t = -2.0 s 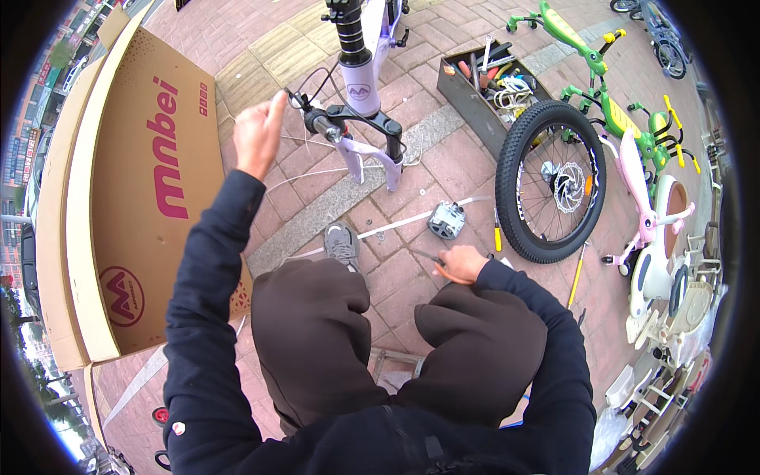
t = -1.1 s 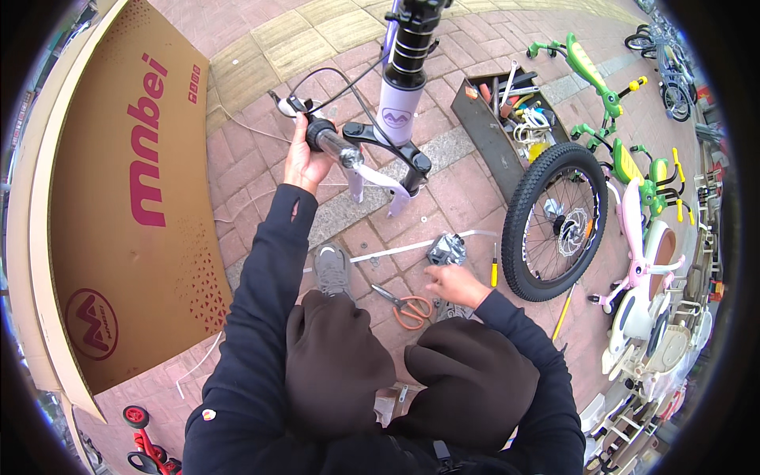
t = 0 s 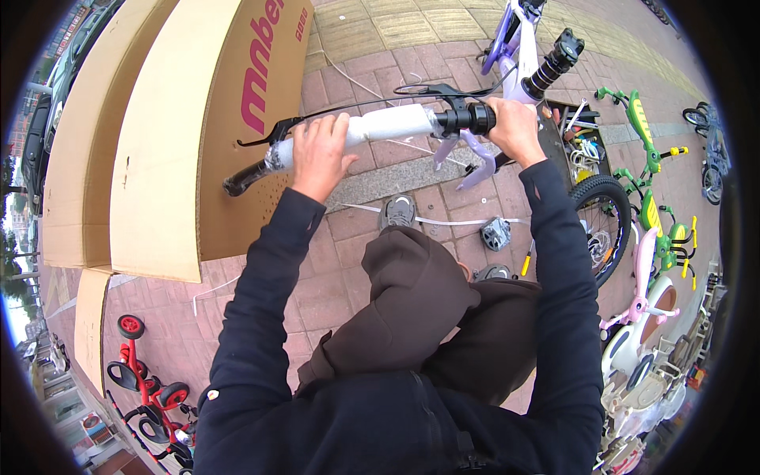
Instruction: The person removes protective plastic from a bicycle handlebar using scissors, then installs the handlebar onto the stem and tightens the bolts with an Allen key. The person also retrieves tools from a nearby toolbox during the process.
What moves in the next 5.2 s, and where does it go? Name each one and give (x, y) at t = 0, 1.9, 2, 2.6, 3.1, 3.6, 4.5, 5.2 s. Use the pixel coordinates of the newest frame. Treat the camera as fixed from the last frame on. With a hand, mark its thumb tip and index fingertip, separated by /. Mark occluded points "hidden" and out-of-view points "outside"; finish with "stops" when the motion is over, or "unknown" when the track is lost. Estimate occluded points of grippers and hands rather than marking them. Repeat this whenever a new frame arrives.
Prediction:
orange-handled scissors: hidden (440, 265) (441, 264) (393, 227) (396, 225) (388, 218) (430, 269) hidden
black bicycle handlebar: (362, 128) (377, 150) (376, 149) (376, 142) (375, 142) (373, 140) (372, 132) (378, 145)
white foam wrap: (362, 127) (384, 144) (383, 144) (384, 135) (383, 135) (382, 133) (385, 121) (391, 139)
left hand: (350, 156)/(347, 117) (365, 163)/(361, 159) (368, 163)/(363, 158) (375, 147)/(371, 147) (373, 148)/(370, 147) (374, 147)/(368, 148) (367, 133)/(356, 127) (365, 157)/(364, 144)
right hand: (492, 121)/(489, 117) (435, 268)/(445, 262) (432, 264)/(443, 257) (408, 200)/(374, 221) (410, 200)/(373, 218) (391, 201)/(366, 211) (465, 208)/(490, 185) (482, 131)/(481, 115)

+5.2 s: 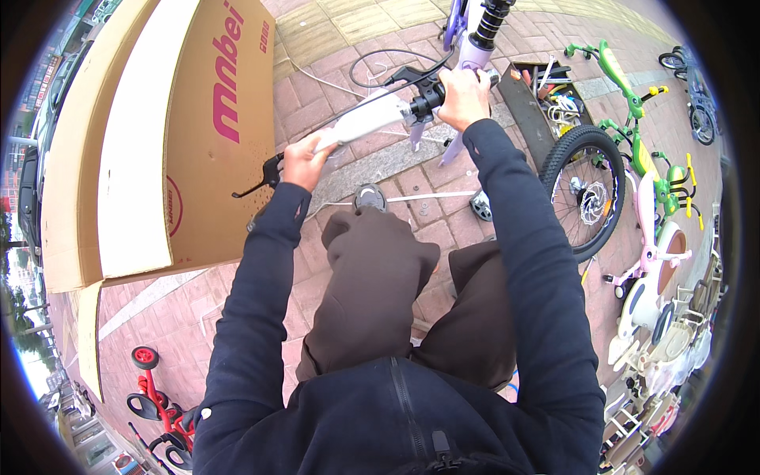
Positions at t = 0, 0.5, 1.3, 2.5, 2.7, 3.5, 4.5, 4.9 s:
black bicycle handlebar: (344, 131) (322, 121) (282, 94) (318, 90) (321, 90) (324, 95) (334, 104) (328, 103)
white foam wrap: (356, 122) (318, 100) (484, 144) hidden hidden hidden hidden hidden
clear plastic film: (365, 109) (362, 106) (269, 100) (280, 96) (277, 97) (421, 107) (187, 220) (85, 156)
left hand: (334, 144)/(331, 132) (301, 136)/(288, 127) (405, 151)/(395, 131) (355, 90)/(357, 87) (366, 100)/(364, 92) (524, 154)/(515, 155) (28, 247)/(87, 117) (110, 191)/(107, 183)
right hand: (446, 98)/(443, 84) (436, 94)/(439, 81) (421, 82)/(426, 68) (423, 90)/(428, 77) (423, 90)/(428, 77) (412, 94)/(413, 93) (429, 88)/(429, 83) (427, 84)/(427, 81)

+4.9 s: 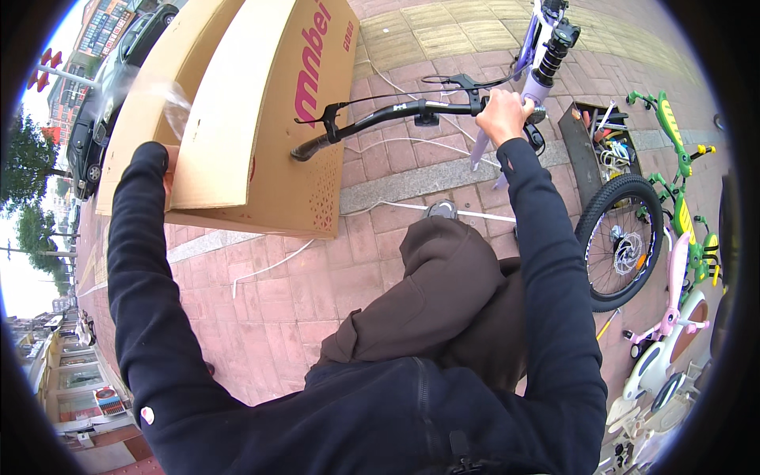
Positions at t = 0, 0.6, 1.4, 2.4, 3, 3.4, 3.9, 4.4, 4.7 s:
black bicycle handlebar: (401, 109) (401, 113) (403, 113) (407, 115) (413, 121) (411, 118) (396, 123) (358, 91) (351, 104)
left hand: (184, 142)/(182, 134) (332, 182)/(316, 180) (466, 115)/(462, 96) (433, 115)/(423, 115) (437, 135)/(418, 120) (434, 134)/(418, 119) (410, 148)/(409, 133) (333, 63)/(368, 72) (326, 61)/(360, 83)
right hand: (491, 109)/(492, 106) (491, 111)/(492, 107) (490, 120)/(493, 108) (496, 123)/(497, 115) (493, 118)/(493, 109) (539, 134)/(546, 114) (582, 119)/(574, 116) (582, 129)/(576, 129) (572, 135)/(567, 135)

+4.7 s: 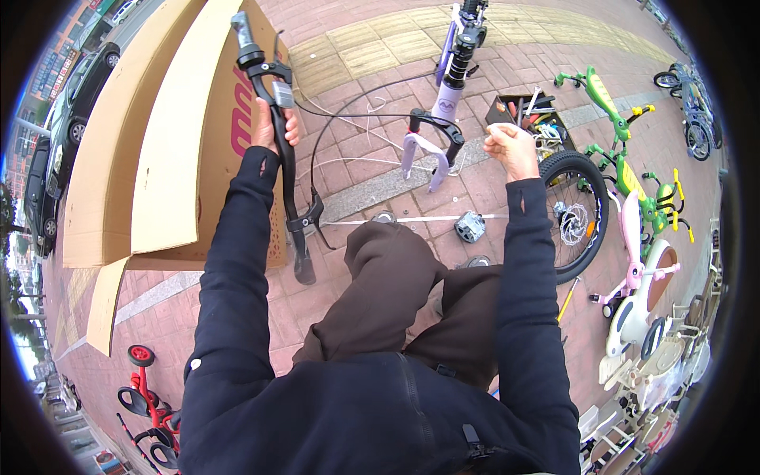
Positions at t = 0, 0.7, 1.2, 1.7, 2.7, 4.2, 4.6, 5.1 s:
black bicycle handlebar: (280, 137) (299, 151) (260, 128) (293, 120) (364, 171) (398, 153) (407, 162) (424, 136)
large cardboard box: (196, 148) (196, 148) (196, 148) (196, 148) (196, 148) (196, 148) (196, 148) (211, 158)
left hand: (253, 98)/(286, 115) (316, 135)/(305, 132) (280, 112)/(275, 106) (324, 122)/(322, 118) (407, 189)/(404, 190) (406, 190)/(417, 174) (335, 124)/(333, 119) (277, 244)/(269, 240)
right hand: (490, 129)/(487, 129) (482, 133)/(479, 133) (450, 138)/(448, 137) (450, 134)/(446, 131) (404, 264)/(411, 221) (557, 172)/(503, 99) (532, 136)/(502, 123) (537, 123)/(518, 104)

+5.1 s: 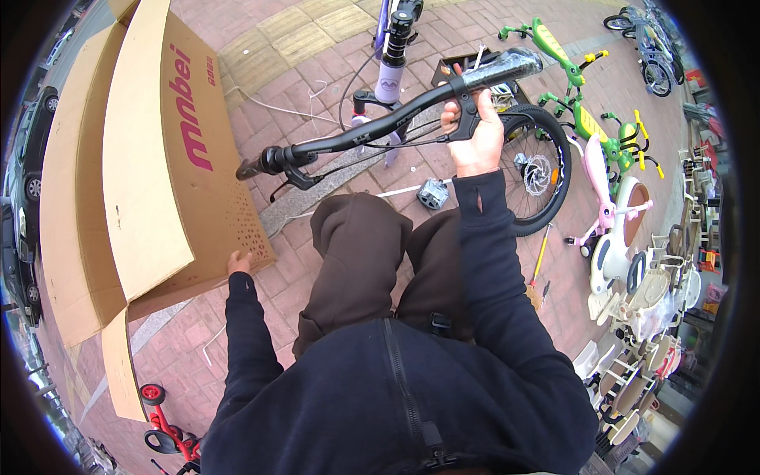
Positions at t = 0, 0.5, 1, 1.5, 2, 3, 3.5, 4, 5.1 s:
black bicycle handlebar: (370, 131) (376, 84) (369, 161) (362, 189) (370, 192) stops
large cardboard box: (166, 184) (164, 167) stops
lavender bicycle frame: (388, 83) (388, 83) (388, 83) (388, 83) (389, 89) (387, 96) (388, 101) (386, 97) (389, 92)
left hand: (250, 250)/(241, 248) (312, 209)/(308, 197) (370, 110)/(365, 90) (384, 63)/(365, 45) (397, 111)/(370, 83) (397, 114)/(372, 94) stops
right hand: (486, 91)/(464, 74) (509, 99)/(488, 85) (436, 153)/(422, 150) (413, 189)/(407, 188) (420, 127)/(417, 125) (403, 47)/(381, 22) (410, 45)/(384, 17) (405, 40)/(385, 15) (386, 40)/(417, 39)

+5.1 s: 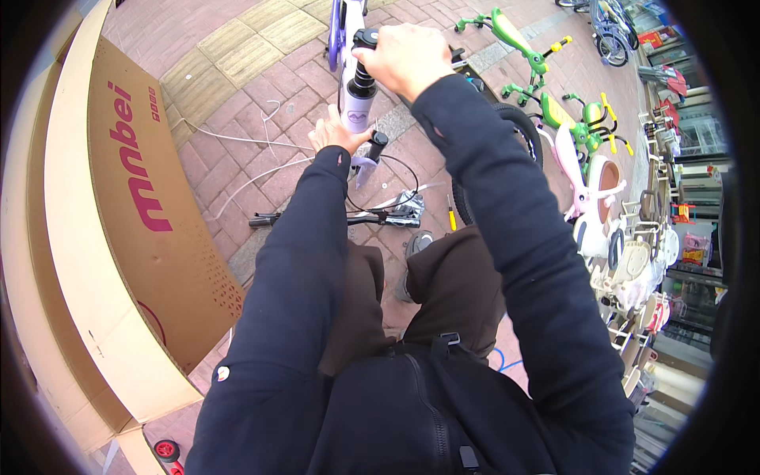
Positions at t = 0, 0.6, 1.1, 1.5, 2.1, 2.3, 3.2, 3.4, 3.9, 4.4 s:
black bicycle stem: (378, 43) (394, 56) stops
lavender bicycle frame: (355, 112) (357, 117) (357, 121) (357, 121) (352, 119) (345, 115) (297, 118) (297, 116) (299, 116) (306, 116)
bicycle wheel with black tire: (505, 164) (505, 164) (505, 164) (505, 164) (505, 164) (505, 164) (492, 169) (492, 169) (490, 170) (530, 231)
left hand: (371, 134)/(340, 115) (369, 142)/(338, 116) (370, 146)/(340, 116) (370, 145)/(339, 116) (367, 144)/(337, 112) (363, 144)/(332, 118) (327, 149)/(306, 119) (326, 147)/(305, 118) (330, 146)/(307, 117) (334, 147)/(311, 120)
right hand: (359, 59)/(393, 54) (378, 45)/(388, 83) (390, 43)/(393, 74) (392, 43)/(389, 74) (436, 33)/(403, 45) (471, 67)/(445, 68) (481, 159)/(480, 173) (487, 158)/(483, 174) (489, 162)/(483, 167) (538, 240)/(528, 243)

